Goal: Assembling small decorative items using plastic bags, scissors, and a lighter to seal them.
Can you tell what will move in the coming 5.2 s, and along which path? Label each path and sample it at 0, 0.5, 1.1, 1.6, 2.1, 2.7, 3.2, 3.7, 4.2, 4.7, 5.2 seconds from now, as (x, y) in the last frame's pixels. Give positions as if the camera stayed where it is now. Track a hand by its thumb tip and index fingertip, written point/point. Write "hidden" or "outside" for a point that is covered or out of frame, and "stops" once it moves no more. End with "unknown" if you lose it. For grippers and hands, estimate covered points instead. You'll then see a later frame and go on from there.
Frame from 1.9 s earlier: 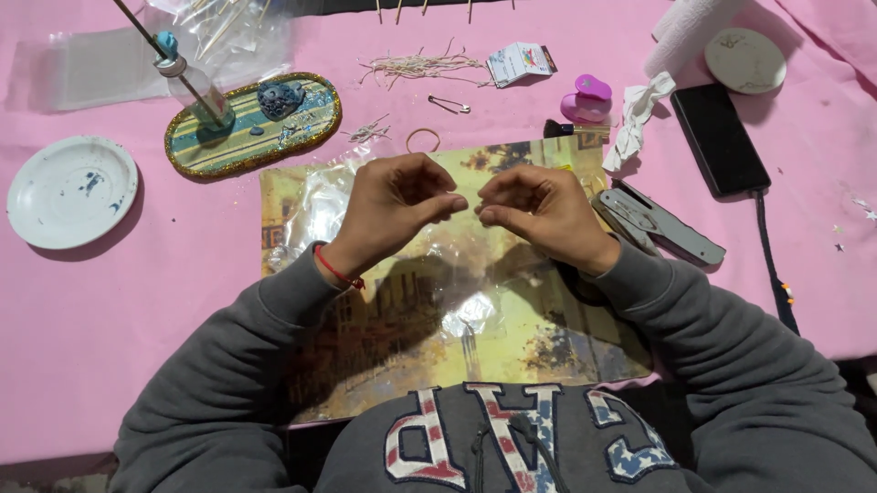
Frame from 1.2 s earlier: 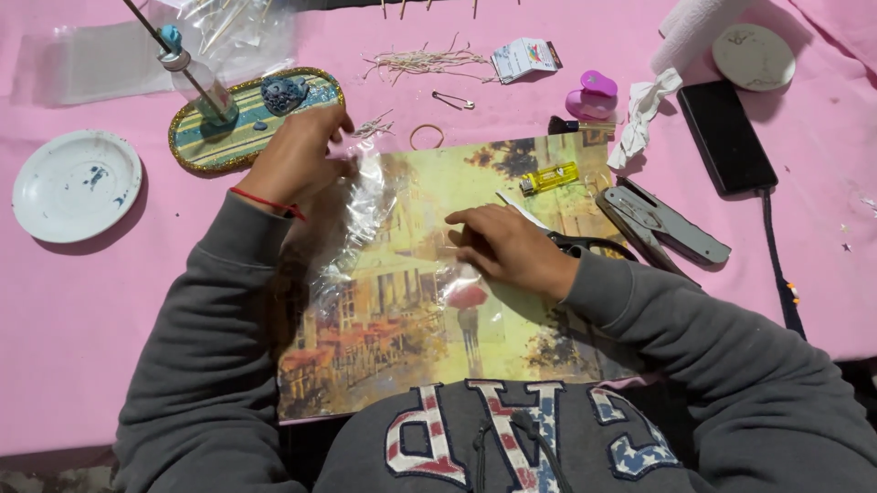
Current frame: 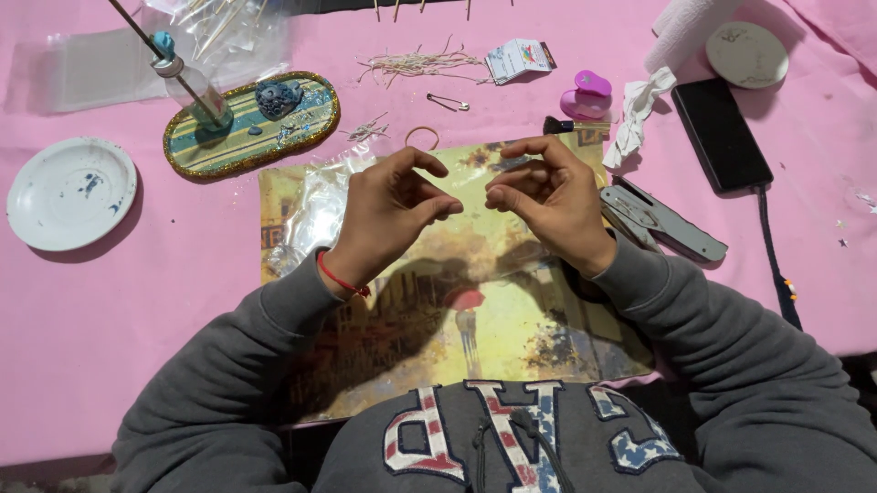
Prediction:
stack of small clear plastic bags: (318, 210) (318, 210) (318, 210) (318, 210) (318, 210) (318, 210) (358, 211) (357, 242) (364, 237) (356, 236) (371, 241)
small clear plastic bag: (470, 199) (469, 219) (476, 192) (475, 193) (466, 233) (470, 253) (466, 250) (466, 250) hidden hidden hidden
left hand: (458, 205)/(445, 174) (455, 198)/(453, 182) (456, 199)/(449, 186) (451, 191)/(449, 178) (467, 225)/(456, 187) (416, 199)/(380, 173) (367, 214)/(316, 182) (366, 215)/(348, 205) (395, 221)/(396, 203) (370, 202)/(371, 187) (399, 220)/(403, 208)
right hand: (489, 192)/(506, 154) (491, 195)/(497, 163) (496, 182)/(504, 154) (500, 176)/(507, 155) (500, 181)/(516, 129) (478, 203)/(483, 188) (475, 209)/(471, 189) (477, 204)/(471, 186) (440, 176)/(439, 163) (495, 196)/(496, 195) (442, 198)/(433, 175)

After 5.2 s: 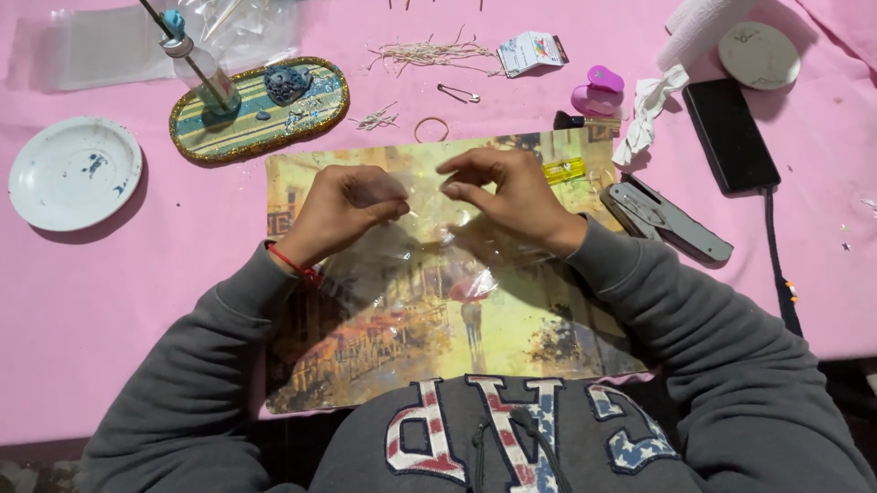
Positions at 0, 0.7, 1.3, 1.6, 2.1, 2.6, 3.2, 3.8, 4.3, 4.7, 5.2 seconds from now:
stack of small clear plastic bags: (377, 233) (366, 227) (374, 232) (362, 225) (377, 234) (362, 233) (370, 241) (369, 236) (367, 237) (372, 241) (470, 251)
left hand: (402, 213)/(408, 200) (384, 193)/(385, 172) (394, 202)/(394, 186) (379, 187)/(377, 169) (399, 213)/(401, 198) (378, 193)/(378, 175) (394, 213)/(400, 197) (388, 192)/(386, 177) (385, 189)/(384, 174) (389, 195)/(386, 179) (427, 234)/(423, 220)
right hand: (448, 192)/(440, 168) (520, 172)/(516, 173) (461, 179)/(467, 174) (507, 192)/(506, 191) (452, 184)/(452, 176) (494, 192)/(500, 188) (485, 146)/(483, 143) (439, 220)/(441, 189) (489, 179)/(491, 177) (491, 191)/(494, 187) (460, 195)/(459, 183)

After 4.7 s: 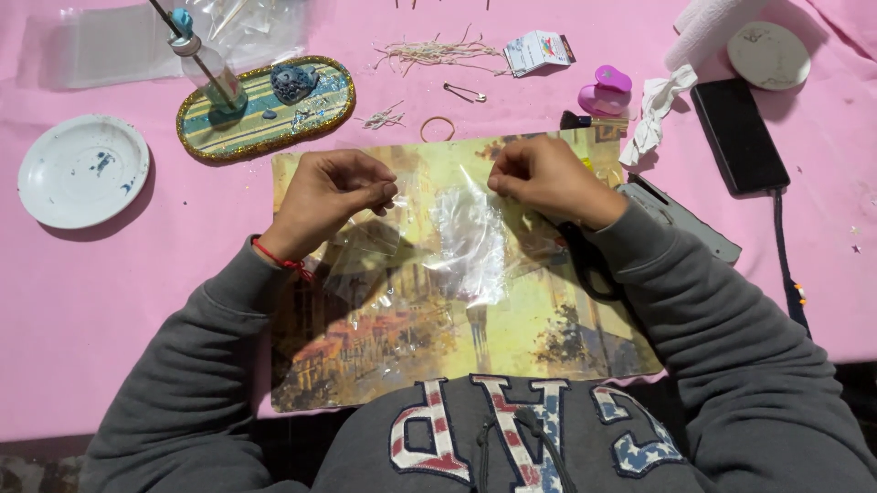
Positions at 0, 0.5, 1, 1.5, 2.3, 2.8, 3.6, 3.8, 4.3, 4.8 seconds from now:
stack of small clear plastic bags: (375, 240) (475, 247) stops
left hand: (393, 193)/(389, 178) (430, 233)/(426, 219) (425, 320)/(398, 274) (385, 300)/(372, 294) (377, 251)/(345, 231) (422, 236)/(403, 196) (425, 215)/(420, 213) (429, 215)/(431, 208) (432, 225)/(429, 226) (427, 242)/(427, 213)
right hand: (494, 190)/(497, 185) (463, 193)/(462, 181) (471, 209)/(468, 185) (458, 237)/(450, 219) (474, 187)/(492, 143) (446, 229)/(461, 143) (473, 177)/(476, 172) (476, 168)/(477, 168) (497, 145)/(506, 116) (518, 134)/(522, 116)

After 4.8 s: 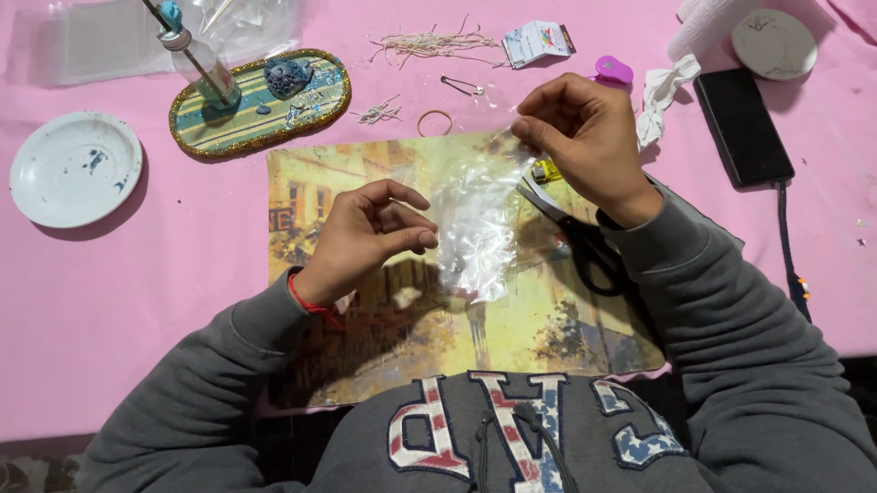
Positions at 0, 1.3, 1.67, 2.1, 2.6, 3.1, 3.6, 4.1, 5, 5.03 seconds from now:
stack of small clear plastic bags: (478, 240) (478, 240) (477, 231) (470, 228) (457, 179) (465, 178) (456, 179) (458, 175) (403, 126) (405, 129)
left hand: (425, 239)/(425, 209) (429, 235)/(405, 214) (442, 210)/(414, 200) (465, 226)/(449, 214) (458, 159)/(447, 116) (460, 164)/(454, 156) (464, 166)/(436, 127) (459, 170)/(457, 142) (392, 123)/(433, 83) (397, 124)/(435, 86)
right hand: (516, 129)/(520, 111) (491, 155)/(495, 119) (513, 233)/(523, 201) (478, 224)/(478, 209) (461, 197)/(453, 160) (469, 170)/(465, 157) (459, 169)/(465, 126) (464, 182)/(455, 160) (536, 259)/(514, 243) (536, 258)/(516, 244)

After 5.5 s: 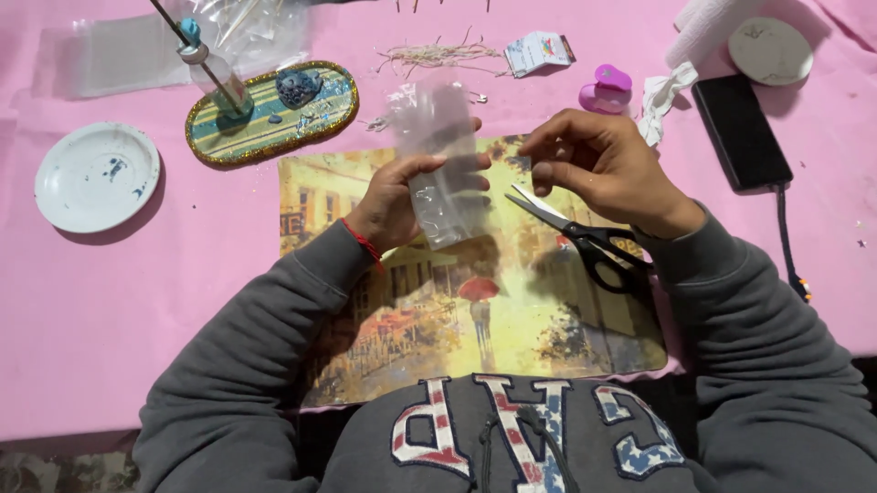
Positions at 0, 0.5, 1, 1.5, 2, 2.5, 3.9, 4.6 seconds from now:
stack of small clear plastic bags: (441, 162) (385, 180) (335, 181) stops
small clear plastic bag: hidden (498, 244) (500, 216) (499, 174) (482, 203) (468, 212) (471, 220) (482, 264)
black-handled scissors: (570, 229) (570, 229) (570, 229) (570, 229) (570, 229) (570, 229) (626, 266) (580, 248)
left hand: (437, 161)/(473, 146) (385, 177)/(393, 162) (409, 163)/(383, 113) (443, 212)/(440, 189) (468, 204)/(464, 210) (455, 194)/(469, 185) (448, 191)/(446, 188) (481, 234)/(483, 196)
right hand: (537, 174)/(526, 148) (512, 258)/(514, 254) (485, 202)/(492, 187) (515, 167)/(522, 138) (500, 184)/(504, 156) (587, 222)/(611, 204) (727, 310)/(595, 285) (660, 266)/(550, 298)

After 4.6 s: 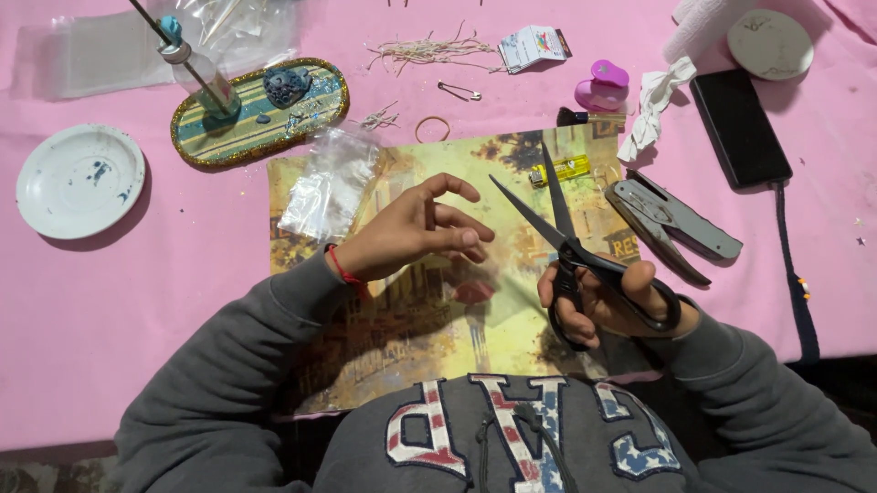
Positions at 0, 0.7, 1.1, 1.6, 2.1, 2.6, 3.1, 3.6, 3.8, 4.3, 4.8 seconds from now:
small clear plastic bag: (476, 267) (476, 291) (474, 294) (476, 298) (472, 247) (479, 237) (486, 204) (457, 217) (461, 209) (460, 206) (468, 223)
black-handled scissors: (570, 251) (559, 263) (551, 260) (534, 258) (561, 244) (537, 224) stops
yellow lighter: (559, 171) (559, 171) (559, 171) (559, 171) (559, 171) (551, 174) (544, 177) (539, 179) (534, 172) (571, 171) (541, 235)
left hand: (474, 237)/(475, 201) (485, 277)/(484, 264) (481, 281)/(479, 268) (485, 291)/(483, 278) (470, 235)/(469, 222) (479, 238)/(476, 224) (476, 240)/(497, 196) (457, 217)/(469, 180) (458, 225)/(471, 165) (457, 233)/(465, 147) (463, 246)/(482, 156)
right hand: (649, 267)/(543, 300) (641, 286)/(537, 289) (652, 287)/(552, 312) (597, 295)/(542, 305) (598, 263)/(590, 228) (493, 199)/(493, 148) (504, 168)/(505, 135) (548, 189)/(545, 166) (529, 190)/(528, 169) (572, 144)/(556, 134) (530, 222)/(521, 210)

